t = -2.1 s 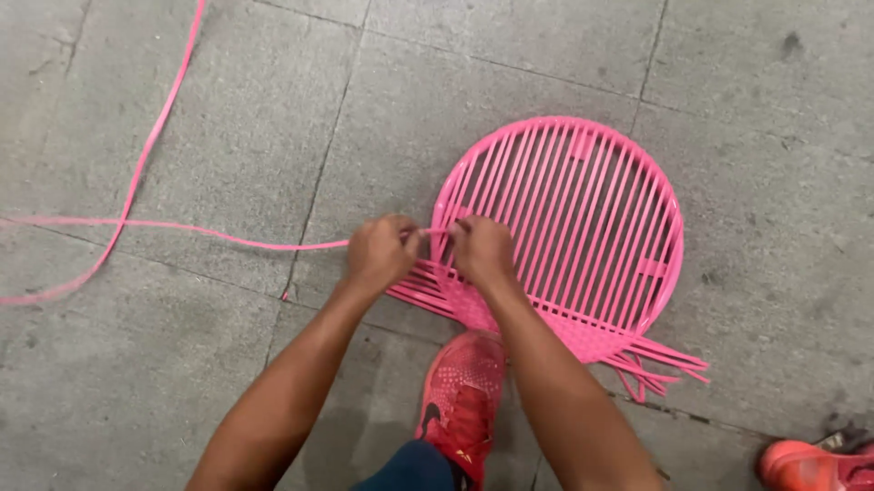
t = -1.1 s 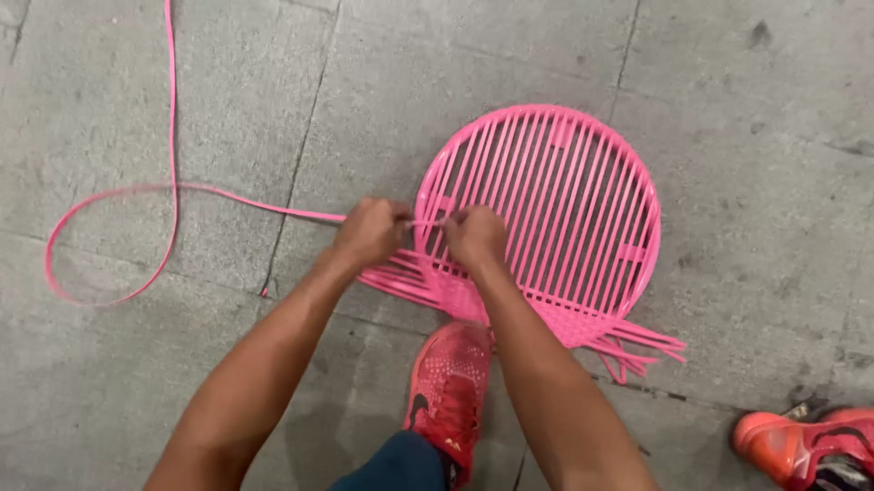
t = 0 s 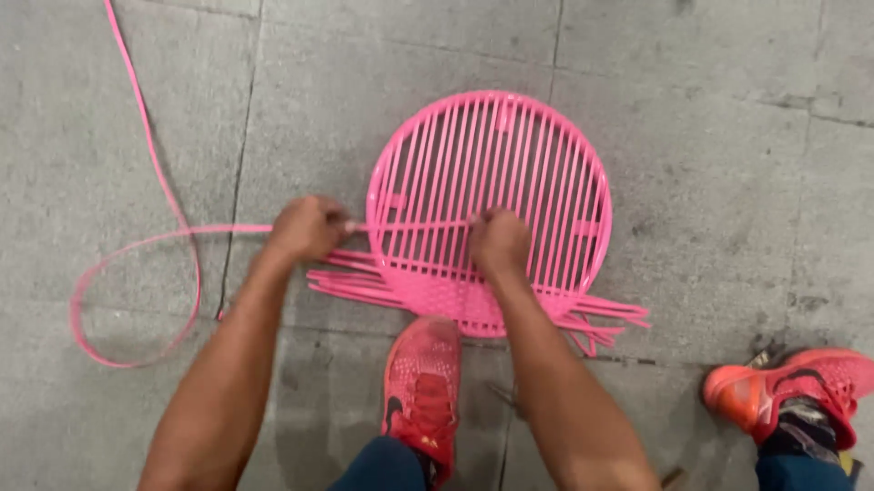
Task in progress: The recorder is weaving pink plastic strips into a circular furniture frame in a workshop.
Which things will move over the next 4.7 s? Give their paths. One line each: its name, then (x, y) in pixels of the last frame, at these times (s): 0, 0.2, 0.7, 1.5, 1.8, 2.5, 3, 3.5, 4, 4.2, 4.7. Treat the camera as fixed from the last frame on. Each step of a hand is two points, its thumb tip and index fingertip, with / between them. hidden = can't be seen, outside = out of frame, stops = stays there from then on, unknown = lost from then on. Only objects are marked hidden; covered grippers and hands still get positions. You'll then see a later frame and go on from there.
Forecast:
long pink plastic strip: (239, 228) (245, 224) (257, 220) (354, 210) (361, 217) (361, 215) (358, 216) (273, 211) (272, 234) (271, 230) (278, 229)
left hand: (346, 219)/(339, 213) (344, 214)/(341, 209) (338, 224)/(335, 223) (340, 211)/(339, 205) (347, 214)/(343, 208) (347, 215)/(341, 206) (346, 210)/(344, 202) (365, 219)/(388, 216) (376, 237)/(375, 236) (374, 238)/(373, 237) (366, 243)/(367, 242)
right hand: (468, 210)/(481, 219) (486, 208)/(500, 215) (521, 216)/(539, 223) (572, 228)/(586, 235) (584, 239)/(604, 244) (657, 286)/(665, 283) (638, 237)/(640, 230) (433, 232)/(414, 216) (435, 256)/(409, 241) (434, 257)/(409, 243) (453, 260)/(425, 243)

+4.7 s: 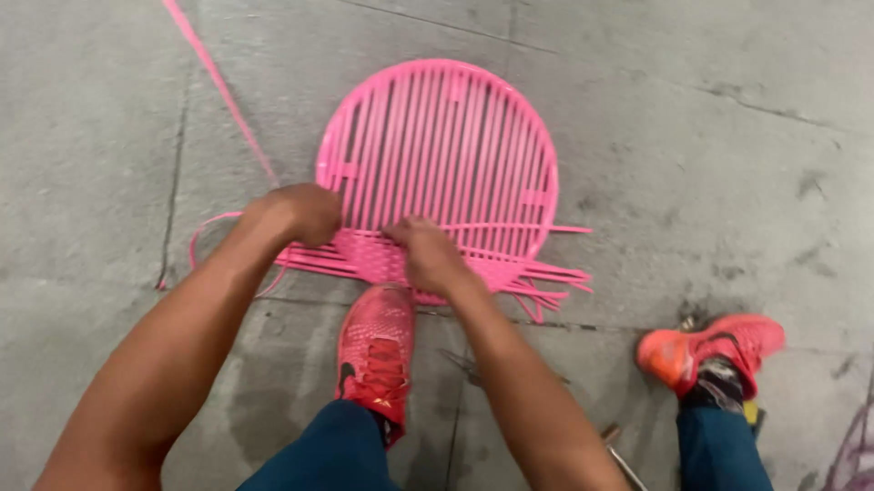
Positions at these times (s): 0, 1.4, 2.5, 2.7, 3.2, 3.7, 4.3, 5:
long pink plastic strip: (225, 215) (212, 215) (224, 216) (220, 216) (223, 211) (229, 211) (225, 203) (239, 204)
left hand: (322, 231)/(324, 230) (375, 234)/(381, 233) (432, 245)/(467, 240) (430, 244)/(466, 245) (431, 242)/(465, 249) (431, 247)/(467, 247) (480, 281)/(478, 249) (488, 282)/(502, 244)
right hand: (413, 247)/(385, 230) (447, 245)/(422, 235) (501, 295)/(495, 236) (498, 297)/(493, 243) (494, 288)/(497, 243) (491, 294)/(498, 248) (525, 281)/(527, 245) (520, 252)/(520, 245)

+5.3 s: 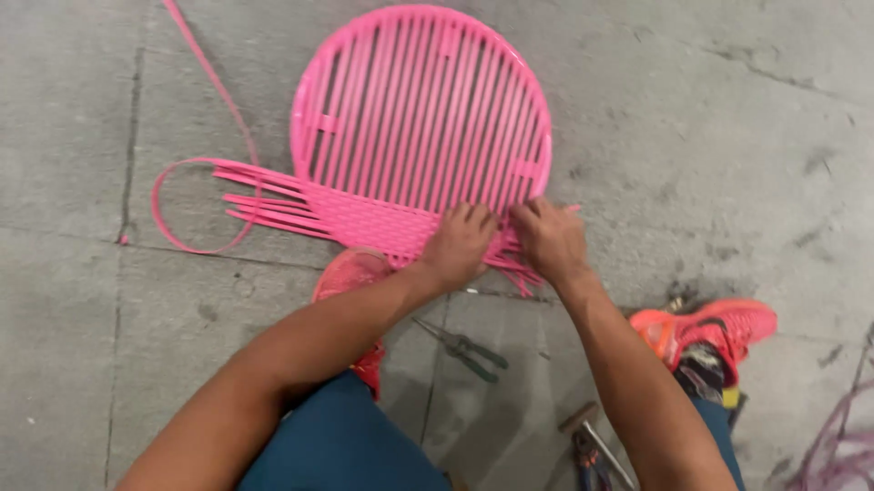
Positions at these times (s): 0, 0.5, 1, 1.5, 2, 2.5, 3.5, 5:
long pink plastic strip: (198, 161) (164, 182) (153, 171) (172, 171) (164, 174) (185, 148) (211, 164) (212, 162)
short pink plastic strip: hidden hidden hidden hidden hidden hidden (529, 252) (437, 225)
left hand: (483, 257)/(492, 220) (498, 255)/(503, 231) (483, 247)/(501, 224) (486, 247)/(500, 228) (483, 242)/(494, 213) (383, 200)/(397, 196) (458, 219)/(451, 203) (415, 222)/(405, 220)
right hand: (516, 224)/(517, 214) (516, 233)/(521, 225) (576, 249)/(582, 242) (519, 240)/(521, 232) (521, 239)/(525, 239) (450, 217)/(430, 193) (493, 237)/(494, 207) (461, 203)/(464, 204)

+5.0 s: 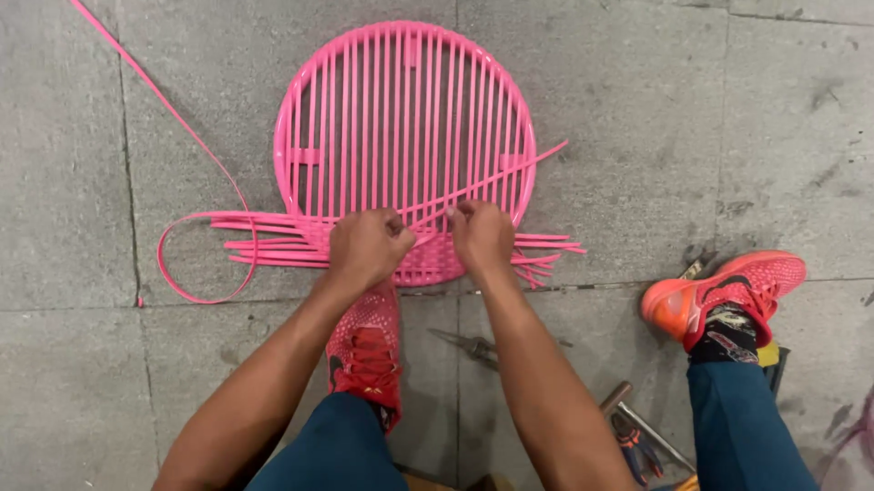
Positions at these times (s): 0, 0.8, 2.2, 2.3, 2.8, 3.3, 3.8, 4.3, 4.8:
long pink plastic strip: (202, 214) (202, 214) (202, 214) (202, 214) (202, 214) (202, 214) (202, 214) (182, 216) (180, 207)
short pink plastic strip: (430, 232) (440, 208) (460, 211) (467, 209) (472, 206) (463, 216) (468, 230) (449, 227) (449, 227)
left hand: (407, 234)/(397, 232) (406, 225)/(403, 223) (436, 211)/(430, 215) (432, 210)/(426, 218) (438, 231)/(434, 209) (451, 284)/(447, 212) (452, 271)/(453, 222) (411, 200)/(419, 195) (382, 210)/(409, 204)
right hand: (451, 206)/(456, 205) (477, 193)/(475, 190) (489, 197)/(502, 195) (492, 195)/(504, 193) (528, 199)/(535, 194) (496, 215)/(476, 198) (495, 222)/(481, 220) (502, 175)/(475, 168) (484, 201)/(456, 193)

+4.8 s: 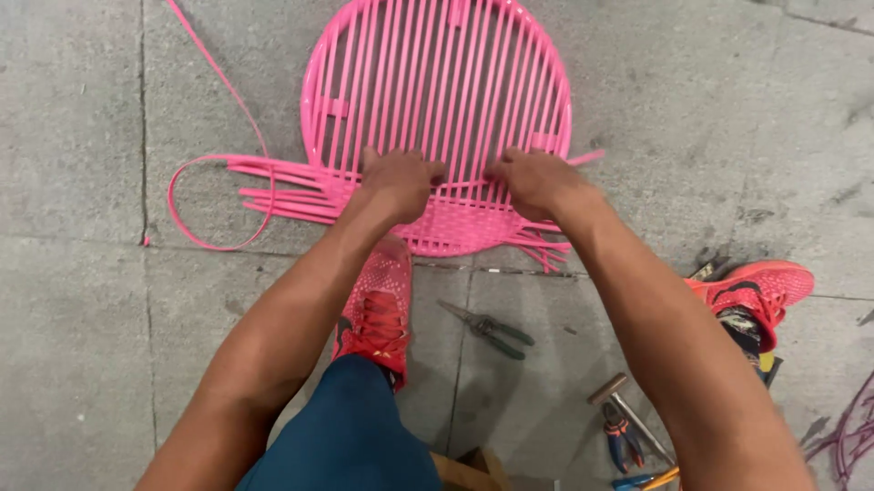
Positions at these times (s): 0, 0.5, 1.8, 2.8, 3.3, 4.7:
long pink plastic strip: (214, 157) (222, 153) (224, 174) (175, 114) (204, 185) (132, 142)
green-handled snips: (483, 325) (483, 325) (483, 325) (484, 330) (278, 255) hidden
left hand: (415, 181)/(442, 177) (414, 188)/(448, 183) (484, 245)/(513, 210) (233, 173)/(226, 150) (181, 196)/(174, 200) (292, 136)/(290, 130)
right hand: (520, 183)/(490, 171) (516, 191)/(484, 184) (526, 224)/(531, 229) (482, 346)/(487, 315) (277, 259)/(268, 260) (333, 163)/(327, 147)

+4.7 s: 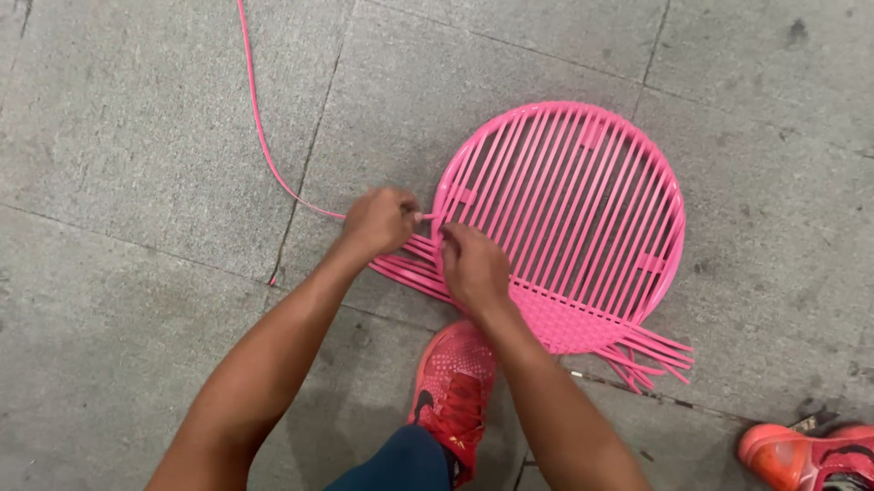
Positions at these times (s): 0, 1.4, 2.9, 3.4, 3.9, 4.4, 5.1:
long pink plastic strip: (311, 206) (317, 200) (400, 189) (398, 198) (406, 199) (408, 208) (412, 214)
left hand: (417, 215)/(415, 209) (424, 213)/(416, 204) (385, 185)/(393, 181) (377, 187)/(381, 186) (388, 199)/(389, 196) (399, 207)/(398, 199) (397, 206)/(393, 204)
right hand: (448, 241)/(445, 227) (456, 230)/(472, 227) (507, 237)/(542, 230) (506, 240)/(546, 231) (537, 254)/(573, 242) (568, 264)/(608, 252) (611, 268)/(655, 258)

